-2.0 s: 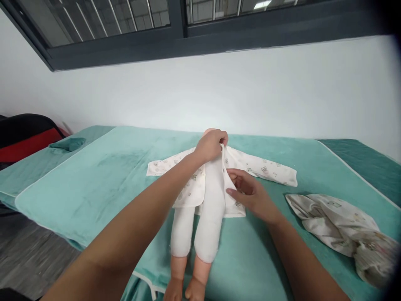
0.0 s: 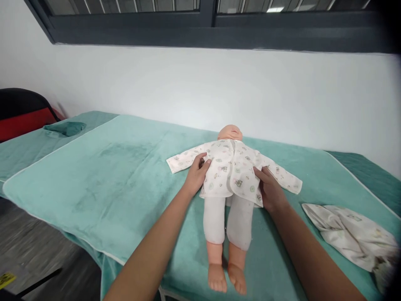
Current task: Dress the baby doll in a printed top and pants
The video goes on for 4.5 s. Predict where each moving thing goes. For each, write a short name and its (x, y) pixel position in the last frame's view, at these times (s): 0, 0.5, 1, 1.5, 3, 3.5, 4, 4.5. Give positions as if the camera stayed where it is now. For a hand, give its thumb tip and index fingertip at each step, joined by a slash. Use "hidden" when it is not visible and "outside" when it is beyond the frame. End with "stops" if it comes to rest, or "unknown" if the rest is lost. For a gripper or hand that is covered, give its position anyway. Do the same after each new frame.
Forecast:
baby doll: (229, 191) (230, 192) (230, 192) (230, 192) (235, 191) (236, 184) stops
printed baby top: (232, 169) (232, 169) (232, 170) (235, 169) (245, 168) (245, 168) (245, 168) (241, 166)
printed baby pants: (354, 238) (354, 238) (354, 238) (354, 238) hidden (358, 240) (348, 233) (321, 215)
left hand: (210, 161)/(208, 154) (193, 164)/(187, 159) (183, 168)/(174, 160) (182, 166)/(171, 158) (232, 261)/(253, 250) (239, 251)/(253, 235) (206, 195)/(199, 180) (200, 190)/(200, 195)
right hand: (253, 167)/(253, 167) (254, 177)/(258, 173) (246, 195)/(249, 184) (246, 200)/(245, 200) unknown

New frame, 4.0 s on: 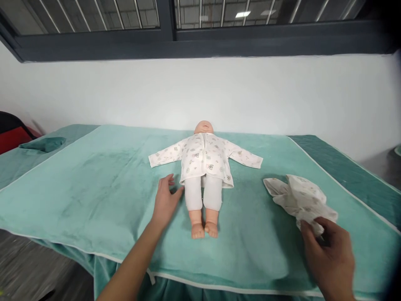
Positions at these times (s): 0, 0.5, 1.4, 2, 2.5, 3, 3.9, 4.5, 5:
printed baby pants: (302, 200) (280, 188) (279, 190) (231, 184) (199, 172) (186, 186) (177, 207) (180, 209) (180, 195)
left hand: (182, 186)/(176, 175) (178, 183)/(178, 187) (184, 189)/(186, 182) (229, 160)/(218, 126) (185, 116)/(173, 105) (170, 106)/(192, 120) (183, 127)/(185, 120) (193, 152)/(205, 141) (185, 165)/(198, 150)
right hand: (302, 222)/(309, 220) (228, 185)/(233, 186) (250, 198)/(252, 190) (252, 116)/(235, 92) (242, 94)/(245, 94) (231, 47)/(231, 68) (191, 170)/(194, 166) (195, 174)/(188, 173) (202, 173)/(188, 171)

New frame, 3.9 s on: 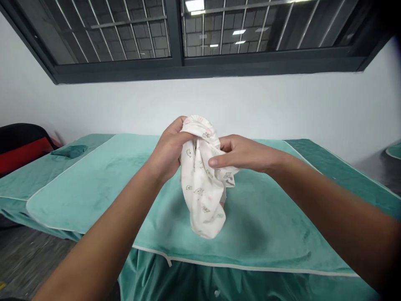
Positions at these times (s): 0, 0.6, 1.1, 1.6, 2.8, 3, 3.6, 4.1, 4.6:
printed baby pants: (202, 174) (201, 181) (199, 176) (215, 186) (213, 210) (212, 200) (204, 194) stops
left hand: (201, 132)/(201, 128) (207, 148)/(213, 142) (201, 157)/(208, 148) (207, 186)/(217, 173) (218, 199)/(221, 191) (215, 177)/(219, 176) (208, 175)/(208, 174) (210, 178)/(209, 176) (207, 172)/(211, 172)
right hand: (210, 153)/(209, 156) (210, 160)/(203, 163) (213, 162)/(201, 163) (229, 154)/(213, 154) (232, 196)/(230, 192) (232, 189)/(231, 188) (221, 183)/(220, 174) (209, 172)/(209, 172) (208, 170)/(205, 169)

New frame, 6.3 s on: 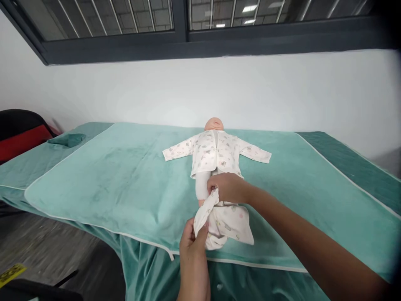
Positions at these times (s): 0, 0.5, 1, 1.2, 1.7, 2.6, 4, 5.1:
printed baby top: (216, 152) (216, 152) (216, 152) (216, 152) (216, 152) (216, 152) (240, 152) (192, 152)
printed baby pants: (222, 219) (216, 220) (210, 209) (208, 203) (210, 190) (210, 190) (211, 196) (211, 196)
left hand: (207, 220)/(206, 218) (195, 208)/(198, 207) (192, 184)/(193, 193) (192, 170)/(189, 183) (195, 159)/(192, 171) (192, 181)/(192, 187) (177, 153)/(179, 154) (185, 137)/(184, 139)
right hand: (216, 195)/(214, 196) (213, 195)/(214, 198) (211, 192)/(213, 188) (214, 188)/(211, 187) (217, 179)/(216, 176) (218, 178)/(217, 177) (258, 156)/(258, 166) (234, 138)/(230, 138)

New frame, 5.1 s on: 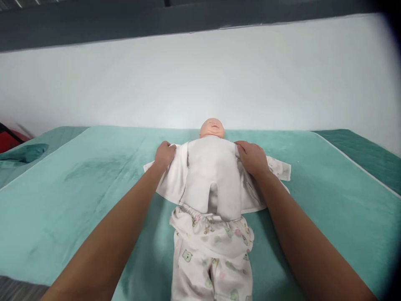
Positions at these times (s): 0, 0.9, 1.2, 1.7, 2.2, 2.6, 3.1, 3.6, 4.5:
printed baby top: (182, 171) (268, 179) stops
printed baby pants: (212, 255) (212, 255) (212, 256) (213, 222) (211, 220) (213, 219) (214, 218) (213, 221) (212, 222)
left hand: (174, 146)/(172, 148) (185, 216)/(184, 213) (185, 222)/(182, 221) (186, 169)/(181, 171) (193, 168)/(192, 165) (195, 158)/(191, 165) (192, 165)/(191, 168) (195, 166)/(203, 171) (194, 163)/(204, 166)
right hand: (240, 146)/(234, 144) (244, 232)/(244, 226) (244, 231)/(251, 234) (246, 172)/(251, 179) (238, 172)/(237, 172) (227, 153)/(229, 153) (224, 156)/(236, 165) (237, 182)/(237, 181) (231, 178)/(240, 179)

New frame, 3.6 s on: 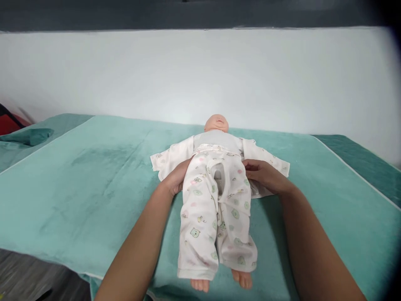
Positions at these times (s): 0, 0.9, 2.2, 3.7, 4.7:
left hand: (202, 157)/(208, 163) (202, 153)/(210, 158) (196, 154)/(195, 153) (197, 146)/(198, 148) (204, 137)/(199, 142)
right hand: (241, 174)/(240, 173) (235, 170)/(242, 171) (237, 164)/(234, 160) (231, 142)/(231, 145) (219, 136)/(223, 138)

